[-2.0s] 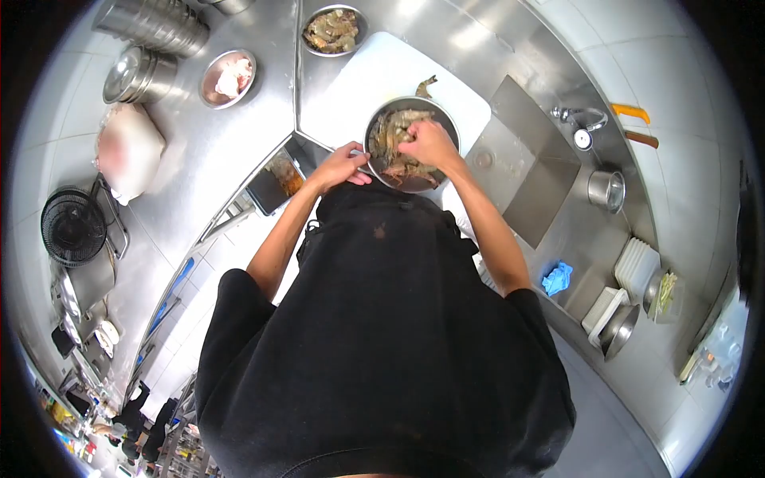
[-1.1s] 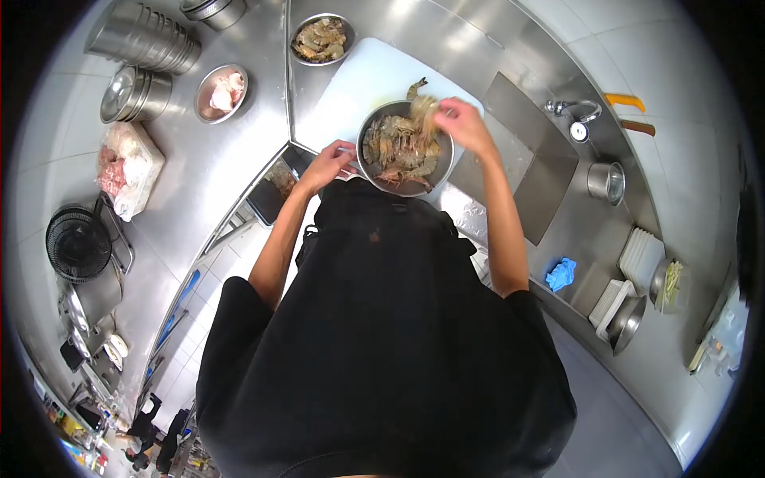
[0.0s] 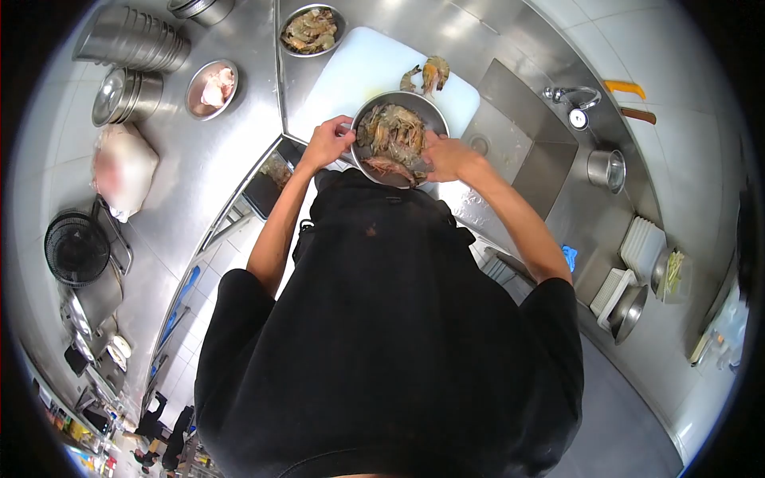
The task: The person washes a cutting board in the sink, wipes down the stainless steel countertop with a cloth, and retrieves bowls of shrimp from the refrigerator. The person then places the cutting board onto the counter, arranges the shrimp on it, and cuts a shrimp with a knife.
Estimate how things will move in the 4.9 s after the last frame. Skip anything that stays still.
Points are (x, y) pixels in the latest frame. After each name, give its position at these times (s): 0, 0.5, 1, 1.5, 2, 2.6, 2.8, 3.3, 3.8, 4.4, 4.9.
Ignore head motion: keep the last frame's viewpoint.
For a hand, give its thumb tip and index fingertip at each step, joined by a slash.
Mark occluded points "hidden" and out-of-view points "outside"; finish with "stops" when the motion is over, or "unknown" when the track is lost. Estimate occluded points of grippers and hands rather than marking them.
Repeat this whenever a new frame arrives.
large grey-brown raw shrimp: hidden (427, 138) (430, 129) (448, 86) (438, 98) (438, 98) (438, 98) (438, 98) (438, 98) (438, 98) (443, 108)
curled grey raw shrimp: hidden hidden hidden hidden hidden hidden hidden hidden hidden (415, 168) (453, 84)
left hand: (353, 134)/(353, 124) (352, 135)/(353, 125) (352, 134)/(353, 125) (353, 134)/(354, 124) (354, 141)/(354, 130) (353, 141)/(354, 130) (353, 140)/(353, 132) (354, 145)/(357, 121) stops
right hand: (434, 178)/(430, 162) (444, 156)/(441, 155) (447, 137)/(442, 132) (471, 90)/(470, 85) (414, 146)/(413, 138) (422, 126)/(426, 125) (411, 141)/(414, 140) (417, 156)/(421, 153) (416, 181)/(427, 164) (429, 180)/(427, 168) (470, 87)/(468, 89)

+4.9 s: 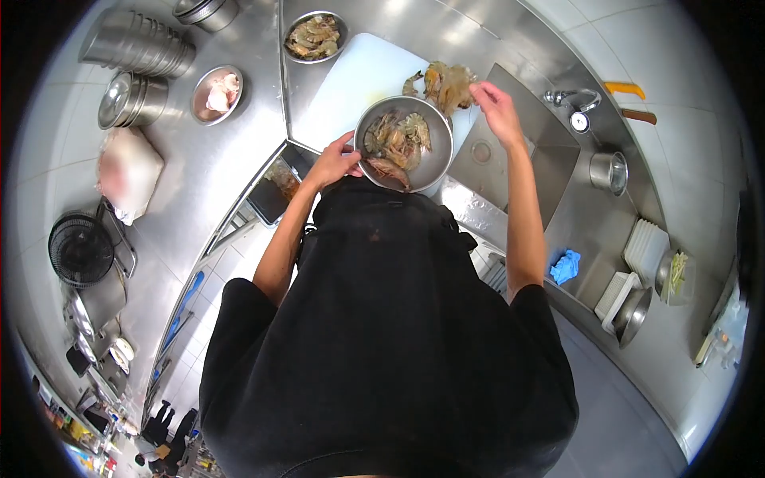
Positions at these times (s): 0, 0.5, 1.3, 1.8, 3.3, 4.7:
large steel bowl of shrimp: (403, 143) (397, 142) (379, 141) stops
large grey-brown raw shrimp: (445, 113) (448, 121) (441, 130) stops
curled grey raw shrimp: (454, 88) (437, 97) (437, 97) (430, 97) (535, 99) (546, 120)
left hand: (359, 155)/(360, 134) (351, 156)/(352, 134) (335, 161)/(332, 141) stops
right hand: (470, 91)/(469, 93) (456, 119)/(456, 119) (439, 131)/(442, 130) (438, 110)/(444, 94) (537, 104)/(547, 105) (543, 125)/(543, 118)

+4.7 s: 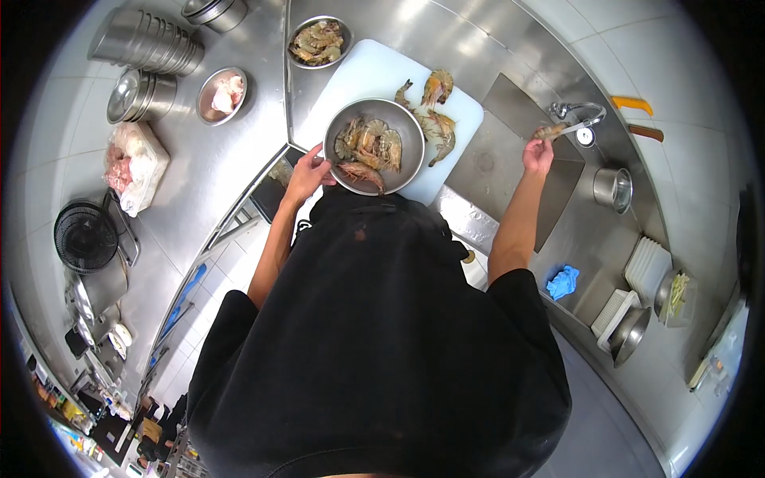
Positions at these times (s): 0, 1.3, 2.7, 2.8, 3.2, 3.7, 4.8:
large grey-brown raw shrimp: (442, 135) (442, 135) (442, 135) (442, 135) (442, 135) (442, 135) (457, 117)
curled grey raw shrimp: (549, 133) (527, 142) (533, 135) (528, 126) (492, 73) (380, 71) (387, 72)
left hand: (330, 163)/(327, 144) (460, 140)/(466, 127) (538, 142)/(532, 135) (534, 133)/(526, 128) (496, 79)/(484, 76) (382, 72)/(374, 73) (328, 139)/(327, 130)
right hand: (546, 138)/(546, 130) (526, 150)/(536, 146) (550, 150)/(551, 145) (556, 148)/(558, 145) (552, 131)/(550, 126) (564, 110)/(554, 104) (449, 128)/(460, 124)

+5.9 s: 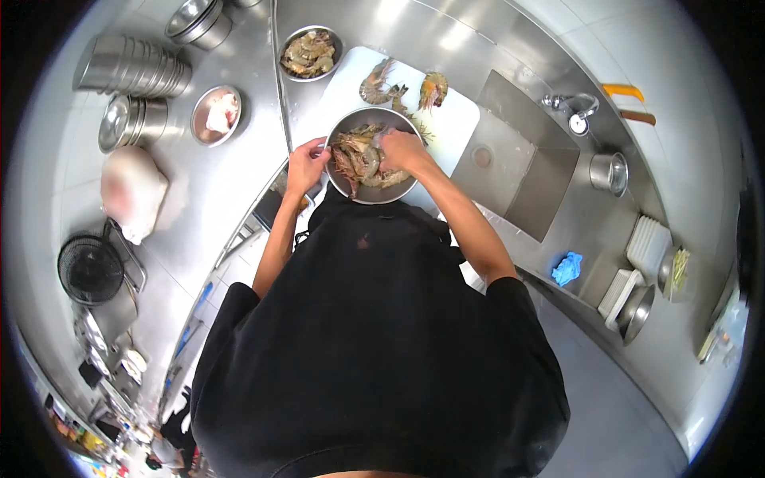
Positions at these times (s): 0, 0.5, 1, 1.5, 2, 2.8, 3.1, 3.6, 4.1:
large steel bowl of shrimp: (373, 155) (362, 134) (363, 124) stops
large grey-brown raw shrimp: (392, 174) (391, 127) (384, 96) (385, 115) (376, 114) (372, 112) (364, 102) (441, 93) (549, 137)
left hand: (327, 149)/(327, 140) (318, 116)/(320, 106) (375, 106)/(383, 100) (370, 129)/(383, 108) (362, 124)/(375, 105) (360, 122)/(370, 103) (360, 110)/(366, 99) (442, 114)/(445, 101) (548, 141)/(552, 139)
right hand: (385, 167)/(391, 151) (392, 133)/(407, 129) (367, 116)/(389, 106) (378, 119)/(391, 119) (373, 121)/(383, 118) (370, 131)/(379, 127) (384, 140)/(387, 136) (471, 116)/(465, 114) (552, 139)/(552, 141)

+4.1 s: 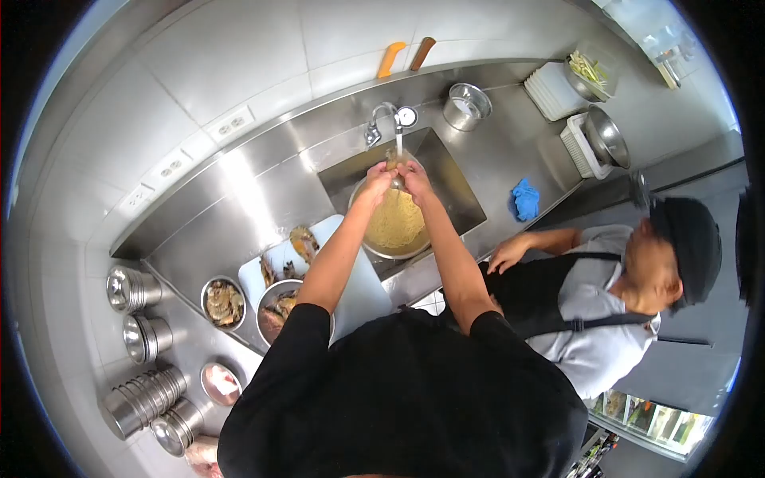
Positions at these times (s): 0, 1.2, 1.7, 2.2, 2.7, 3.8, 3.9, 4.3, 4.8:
large steel bowl of shrimp: (293, 314) (293, 314) (293, 314) (293, 314) (293, 314) (293, 314) (293, 314) (293, 314) (295, 348)
large grey-brown raw shrimp: (396, 165) (400, 170) (401, 167) (403, 163) (401, 165) (353, 222) (341, 238) (328, 253) (328, 253)
left hand: (397, 171)/(398, 165) (397, 170)/(396, 164) (400, 168)/(392, 159) (401, 162)/(395, 156) (406, 160)/(399, 154) (349, 235)/(349, 218) (337, 243)/(339, 226) (285, 306)/(269, 298) (301, 382)/(288, 375)
right hand: (397, 166)/(400, 163) (397, 176)/(406, 158) (403, 167)/(406, 157) (404, 163)/(407, 155) (408, 159)/(409, 152) (377, 153)/(371, 141) (374, 150)/(370, 140) (391, 151)/(387, 147) (356, 232)/(350, 231)

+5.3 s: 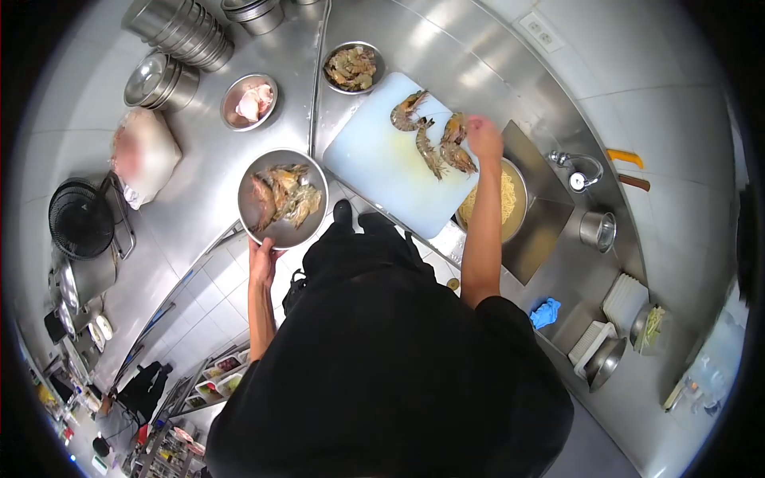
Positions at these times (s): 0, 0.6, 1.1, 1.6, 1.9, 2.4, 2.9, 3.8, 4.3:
large steel bowl of shrimp: (283, 198) (269, 194) (310, 200) (392, 318) (396, 367) (412, 419) (446, 432) (535, 399) (534, 402)
small steel bowl of shrimp: (353, 68) (355, 69) (348, 165) (383, 325) (388, 370) (405, 421) (441, 434) (537, 400) (536, 402)
grey refrigerator door: (594, 403) (594, 403) (594, 403) (594, 403) (493, 444) (547, 416) (587, 358) (587, 358) (590, 370)
left hand: (272, 238)/(262, 222) (263, 233)/(253, 216) (293, 231)/(286, 206) (353, 314)/(363, 299) (366, 358)/(376, 348) (399, 401)/(409, 393) (441, 411)/(446, 401) (489, 343)/(494, 330) (526, 352)/(525, 330)
right hand: (468, 125)/(468, 120) (372, 82)/(381, 81) (381, 183)/(390, 163) (438, 413)/(441, 406) outside (400, 430)/(405, 423) (416, 433)/(423, 422) (527, 388)/(529, 386) (501, 382)/(499, 374)

